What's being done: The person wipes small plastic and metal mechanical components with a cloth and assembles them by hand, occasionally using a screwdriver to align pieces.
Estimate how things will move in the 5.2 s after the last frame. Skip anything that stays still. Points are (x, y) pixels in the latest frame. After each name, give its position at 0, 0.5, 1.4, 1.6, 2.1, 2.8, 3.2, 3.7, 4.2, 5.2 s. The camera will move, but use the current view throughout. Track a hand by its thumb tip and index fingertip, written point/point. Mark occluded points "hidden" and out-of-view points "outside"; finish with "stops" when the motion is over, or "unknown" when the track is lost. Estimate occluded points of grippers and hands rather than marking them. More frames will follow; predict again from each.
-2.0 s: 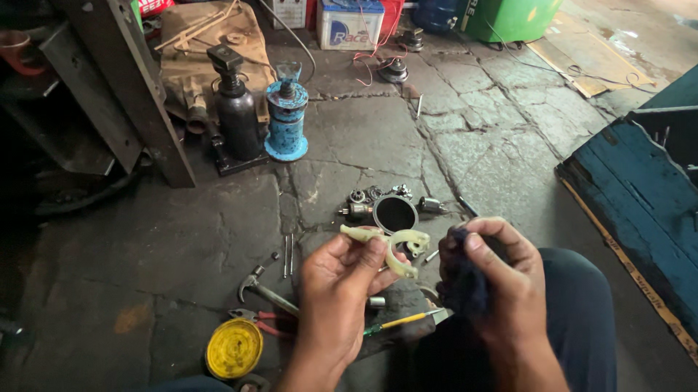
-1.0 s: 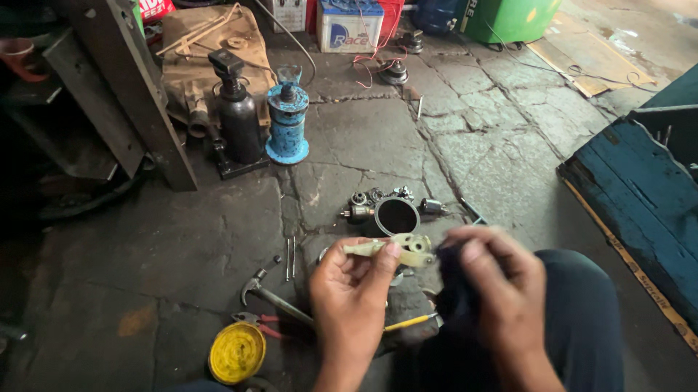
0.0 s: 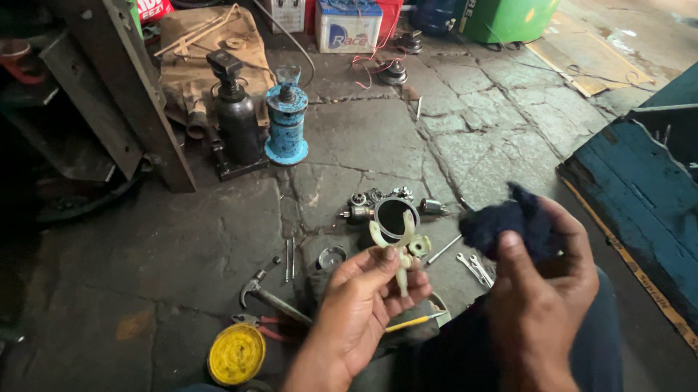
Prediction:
cream plastic fork lever: (398, 250) (407, 271) (401, 237) (388, 227) (385, 224) (424, 253) (435, 272) (429, 256) stops
dark navy cloth: (507, 226) (445, 217) (463, 272) (447, 286) (439, 271) (433, 269) (449, 304) (494, 250) (467, 259) (441, 271)
left hand: (392, 256)/(405, 259) (405, 264)/(415, 279) (401, 245)/(393, 221) (387, 241)/(374, 218) (393, 243)/(374, 222) (399, 254)/(399, 237) (410, 264)/(414, 254) (403, 258)/(411, 247) (405, 261)/(413, 247) (407, 262)/(408, 243)
right hand: (488, 249)/(510, 219) (448, 219)/(457, 206) (487, 271)/(465, 246) (444, 268)/(443, 256) (451, 244)/(444, 238) (432, 243)/(450, 235) (442, 247)/(425, 245) (504, 217)/(507, 223) (444, 240)/(452, 228) (430, 238)/(435, 228)

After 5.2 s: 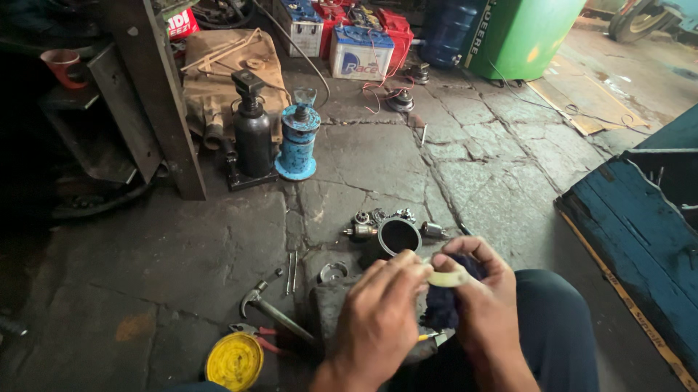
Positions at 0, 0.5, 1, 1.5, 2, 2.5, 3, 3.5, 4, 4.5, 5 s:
cream plastic fork lever: (441, 278) (441, 288) (400, 259) (394, 250) (400, 255) (405, 261) (407, 261) (406, 266) (403, 266) (379, 248) (372, 241)
dark navy cloth: (447, 296) (451, 306) (446, 301) (462, 307) (451, 300) (449, 306) (454, 309) (451, 298) (439, 299) (435, 264) (455, 280)
left hand: (417, 285)/(420, 266) (418, 304)/(435, 276) (405, 266)/(394, 249) (395, 256)/(390, 247) (397, 263)/(408, 266) (405, 270)/(415, 269) (409, 272)/(414, 268) (411, 277)/(419, 277) (407, 280)/(412, 271) (382, 257)/(389, 243) (368, 252)/(365, 231)
right hand: (439, 263)/(444, 254) (437, 263)/(440, 269) (445, 270)/(448, 255) (455, 281)/(464, 273) (444, 268)/(448, 263) (448, 268)/(448, 267) (450, 274)/(448, 262) (451, 267)/(450, 264) (443, 267)/(441, 264) (428, 232)/(421, 232) (433, 239)/(423, 251)

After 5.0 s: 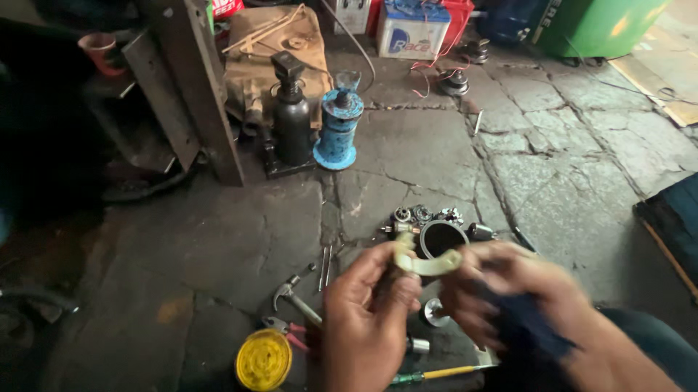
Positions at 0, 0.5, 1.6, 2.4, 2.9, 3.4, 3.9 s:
cream plastic fork lever: (417, 261) (409, 310) (411, 256) (443, 268) (442, 269) (441, 270) (408, 258)
dark navy cloth: (521, 324) (452, 289) (433, 267) (552, 282) (487, 312) (487, 319) (518, 341)
left hand: (411, 275)/(408, 248) (430, 304)/(423, 275) (399, 271)/(390, 243) (458, 287)/(434, 252) (443, 286)/(427, 253) (428, 273)/(436, 260) (395, 252)/(410, 236)
right hand: (494, 269)/(480, 282) (423, 269)/(428, 261) (433, 283)/(449, 226) (599, 239)/(562, 226) (473, 281)/(488, 278) (471, 284)/(492, 284) (499, 340)/(494, 320)

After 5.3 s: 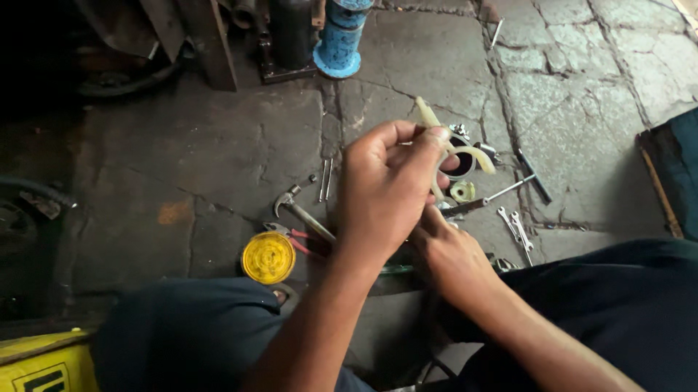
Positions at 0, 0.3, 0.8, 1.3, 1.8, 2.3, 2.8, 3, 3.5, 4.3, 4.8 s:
cream plastic fork lever: (445, 144) (448, 141) (466, 161) (470, 180) (483, 167) (507, 192) (491, 177) (502, 190) (503, 205) (488, 210) (471, 189)
metal plunger with spring and plastic tip: hidden hidden (559, 205) (552, 206) (578, 215) (569, 217) (560, 217) (558, 215) (535, 226) (518, 245) (519, 216)
left hand: (441, 133)/(444, 147) (449, 138)/(447, 144) (472, 172)/(458, 163) (490, 189)/(485, 168) (474, 168)/(483, 161) (503, 190)/(506, 176) (487, 182)/(491, 165) (498, 189)/(501, 175) (494, 208)/(502, 195) (484, 225)/(486, 217) (451, 162)/(457, 135)
right hand: (422, 256)/(404, 226) (427, 244)/(422, 212) (575, 201)/(552, 179) (562, 182)/(523, 174) (583, 182)/(541, 192) (574, 189)/(539, 203) (563, 189)/(535, 202) (561, 190)/(536, 203) (537, 200)/(515, 217) (515, 214)/(492, 209) (528, 190)/(490, 183)

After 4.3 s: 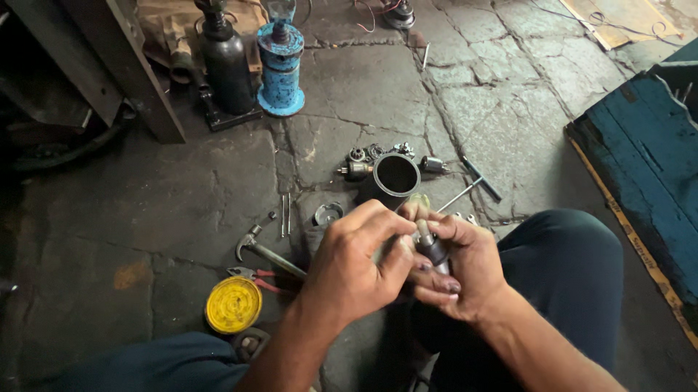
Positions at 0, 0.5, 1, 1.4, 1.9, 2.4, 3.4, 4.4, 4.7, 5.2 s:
cream plastic fork lever: (406, 223) (389, 206) (373, 204) (380, 188) (374, 197) (375, 197) (394, 191) (410, 211) (414, 215) (427, 220)
metal plunger with spring and plastic tip: (433, 250) (424, 225) (435, 202) (430, 205) (441, 205) (436, 187) (429, 202) (444, 216) (448, 223) (461, 220)
left hand: (405, 237)/(405, 230) (361, 186)/(364, 160) (343, 168)/(379, 184) (337, 165)/(354, 166) (397, 214)/(395, 200) (400, 212)/(397, 186) (384, 178)/(388, 175) (406, 201)/(402, 218) (414, 209)/(407, 226) (421, 206)/(423, 228)
right hand: (437, 221)/(417, 219) (439, 198)/(408, 197) (460, 209)/(424, 182) (432, 222)/(432, 178) (435, 230)/(413, 226) (427, 211)/(466, 143) (437, 178)/(425, 194) (417, 211)/(428, 190) (426, 214)/(440, 201) (442, 207)/(455, 195)

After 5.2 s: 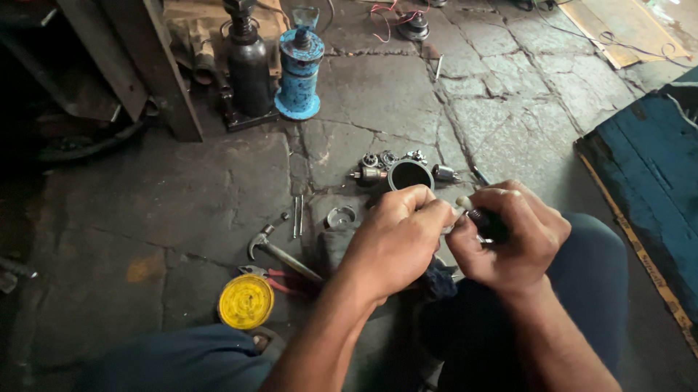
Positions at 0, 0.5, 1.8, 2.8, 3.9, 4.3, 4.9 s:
cream plastic fork lever: (449, 221) (407, 237) (449, 230) (458, 218) (436, 206) (427, 178) (404, 192)
metal plunger with spring and plastic tip: (484, 221) (603, 195) (501, 234) (487, 222) (464, 203) (468, 214) (471, 193)
left hand: (445, 207)/(445, 229) (421, 208)/(425, 234) (448, 250)/(455, 217) (457, 235)/(455, 202) (452, 218)/(440, 178) (420, 186)/(398, 151) (417, 203)/(416, 180)
right hand: (465, 208)/(479, 198) (567, 179)/(569, 175) (479, 227)/(494, 216) (485, 227)/(488, 193) (485, 207)/(448, 202) (487, 218)/(457, 189) (458, 216)/(491, 152)

